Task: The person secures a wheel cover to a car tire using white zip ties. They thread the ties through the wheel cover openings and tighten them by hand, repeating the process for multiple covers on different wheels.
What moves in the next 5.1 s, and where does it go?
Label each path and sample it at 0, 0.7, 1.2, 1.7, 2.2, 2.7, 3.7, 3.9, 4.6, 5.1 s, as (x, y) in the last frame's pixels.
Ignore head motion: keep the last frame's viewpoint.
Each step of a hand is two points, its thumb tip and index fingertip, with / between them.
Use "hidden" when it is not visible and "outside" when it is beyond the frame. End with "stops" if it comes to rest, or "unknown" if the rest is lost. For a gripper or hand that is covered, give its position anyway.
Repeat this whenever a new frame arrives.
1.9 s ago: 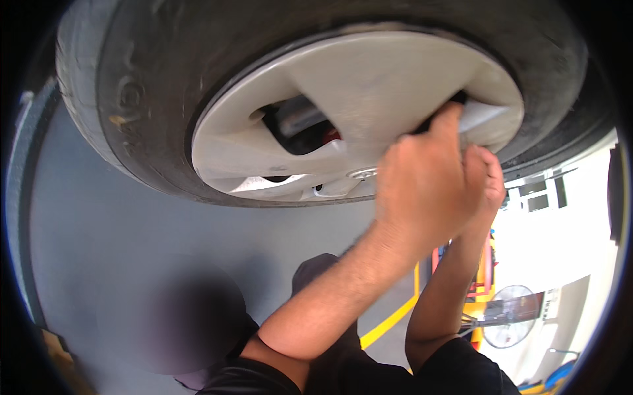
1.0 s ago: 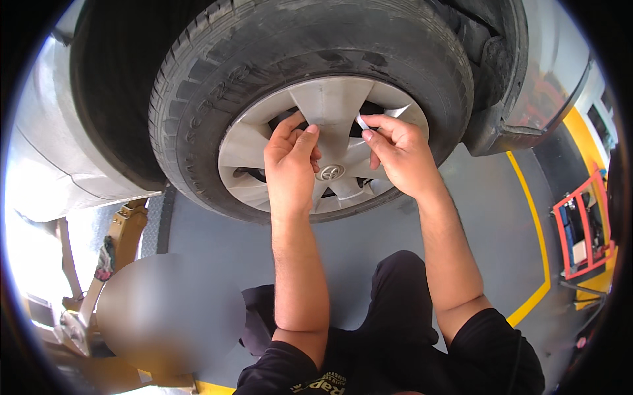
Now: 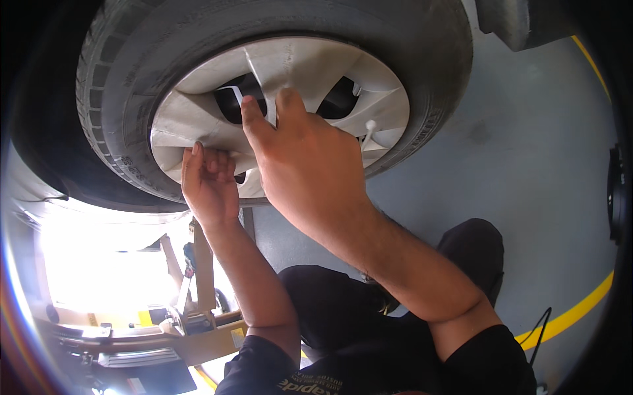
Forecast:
white zip tie: (239, 97) (269, 123) (239, 112) (242, 105) (379, 176) (388, 187) hidden hidden hidden hidden
left hand: (194, 145)/(201, 154) (180, 150)/(197, 169) (183, 155)/(198, 171) (196, 146)/(206, 139) (207, 144)/(214, 145) (212, 143)/(216, 125) (367, 206)/(348, 173) (362, 193)/(350, 169) (362, 187)/(354, 170) (250, 175)/(226, 148)
right hand: (274, 141)/(256, 104) (293, 149)/(281, 116) (254, 142)/(275, 130) (269, 122)/(255, 107) (253, 115)/(240, 105) (258, 96)/(248, 91) (264, 55)/(274, 41) (270, 48)/(283, 34) (273, 58)/(279, 41) (265, 62)/(275, 43)

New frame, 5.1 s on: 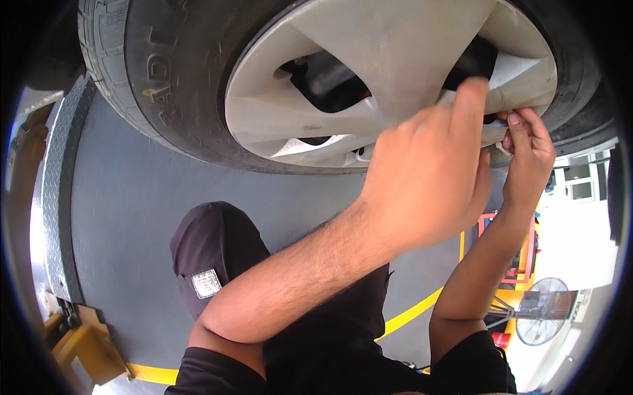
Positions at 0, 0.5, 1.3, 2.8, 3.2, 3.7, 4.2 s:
white zip tie: hidden hidden (499, 101) (500, 113) (513, 112) (497, 118) (506, 128)
left hand: (468, 157)/(470, 99) (525, 109)/(498, 82) (521, 72)/(511, 85) (443, 26)/(432, 30) (451, 41)/(429, 35) (417, 48)/(416, 46) (441, 69)/(433, 47)
right hand: (512, 111)/(509, 103) (506, 106)/(500, 98) (512, 110)/(500, 95) (501, 109)/(498, 93) (509, 146)/(499, 130) (491, 151)/(492, 124) (497, 159)/(513, 146)

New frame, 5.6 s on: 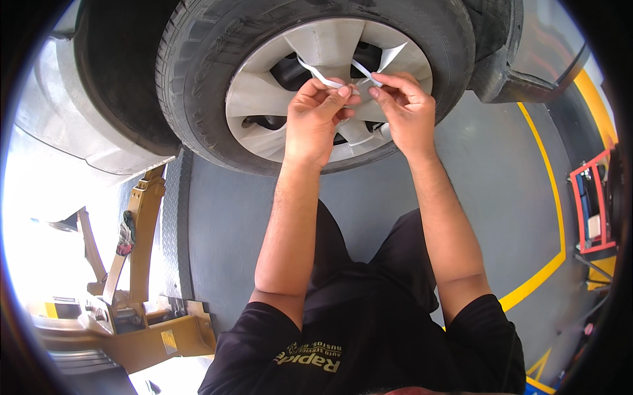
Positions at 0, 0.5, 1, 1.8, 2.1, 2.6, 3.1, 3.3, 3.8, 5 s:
white zip tie: (321, 78) (326, 76) (324, 75) (330, 74) (339, 66) (335, 66) (334, 67) (332, 66) (359, 64) (362, 67)
left hand: (344, 87)/(342, 84) (349, 81)/(347, 81) (349, 84)/(346, 83) (368, 74)/(369, 92) (375, 59)/(378, 72) (367, 59)/(372, 72) (354, 59)/(358, 70) (354, 59)/(358, 69) (347, 60)/(351, 70) (346, 68)/(353, 58)
right hand: (372, 90)/(374, 75) (369, 88)/(370, 70) (364, 87)/(363, 81) (385, 82)/(403, 86) (390, 66)/(392, 63) (385, 64)/(386, 69) (385, 71)/(385, 71) (374, 76)/(380, 80) (385, 67)/(390, 73) (385, 71)/(379, 76)

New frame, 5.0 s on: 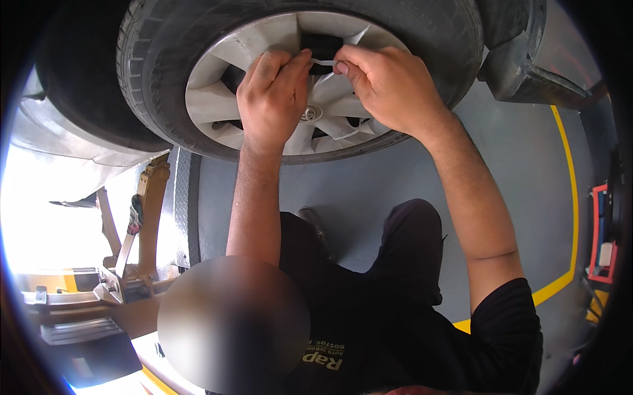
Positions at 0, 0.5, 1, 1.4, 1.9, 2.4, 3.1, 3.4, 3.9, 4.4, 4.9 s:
white zip tie: (320, 62) (317, 60) (302, 70) (300, 69) (299, 75) (318, 68) (320, 67) (287, 67) (291, 67) (306, 59) (292, 68)
left hand: (304, 64)/(307, 53) (305, 69)/(302, 53) (292, 70)/(296, 56) (290, 71)/(293, 58) (296, 68)/(295, 58) (300, 72)/(299, 57) (300, 73)/(301, 61) (268, 82)/(254, 72) (277, 76)/(272, 75) (293, 71)/(291, 65) (270, 83)/(261, 79)
right hand: (347, 66)/(343, 70) (344, 66)/(343, 66) (327, 98)/(328, 91) (325, 110)/(321, 94) (321, 109)/(322, 101) (345, 72)/(346, 76) (321, 73)/(325, 65) (308, 69)/(309, 51) (314, 67)/(310, 63) (318, 60)/(314, 56) (322, 59)/(317, 56)

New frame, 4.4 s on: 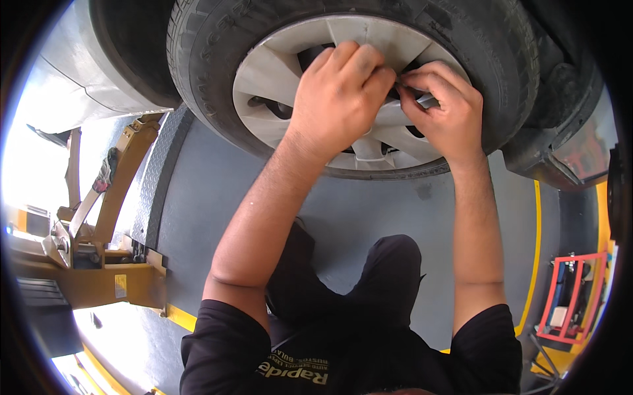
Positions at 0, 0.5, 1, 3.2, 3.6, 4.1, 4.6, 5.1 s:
white zip tie: (399, 80) (381, 82) (323, 50) (393, 96) (416, 74) (420, 77) (292, 54) (410, 86)
left hand: (379, 84)/(385, 78) (352, 84)/(347, 76) (316, 73)/(315, 58) (369, 103)/(371, 97) (340, 93)/(341, 84) (304, 58)/(309, 47) (279, 57)/(264, 66) (310, 55)/(305, 79)
right hand: (406, 86)/(410, 82) (408, 87)/(412, 83) (412, 85)/(419, 85) (409, 99)/(414, 83) (423, 89)/(429, 80) (435, 100)/(440, 108) (409, 76)/(421, 91) (430, 107)/(433, 116)

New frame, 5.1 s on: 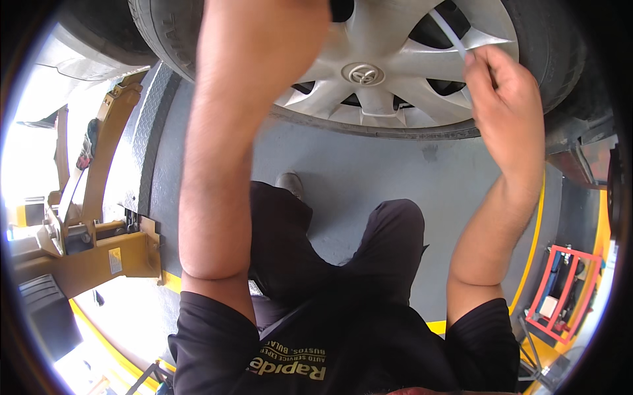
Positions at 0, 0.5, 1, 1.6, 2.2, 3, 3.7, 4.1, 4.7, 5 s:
white zip tie: (445, 29) (345, 11) (386, 38) (435, 38) (422, 27) (462, 36) (465, 30) (454, 26) (450, 21) (450, 19)
left hand: outside/(299, 9) (351, 29)/outside (368, 26)/(357, 14) (408, 37)/(400, 25) (415, 31)/(416, 21) (437, 28)/(449, 22) (440, 20)/(447, 16) (418, 11)/(441, 9) (421, 9)/(433, 11) (419, 15)/(432, 6)
right hand: (466, 60)/(467, 72) (450, 37)/(445, 37) (452, 45)/(451, 32) (450, 50)/(450, 28) (442, 45)/(436, 26) (472, 45)/(496, 46) (474, 42)/(505, 73) (464, 47)/(476, 50) (468, 41)/(477, 44) (471, 43)/(476, 42)

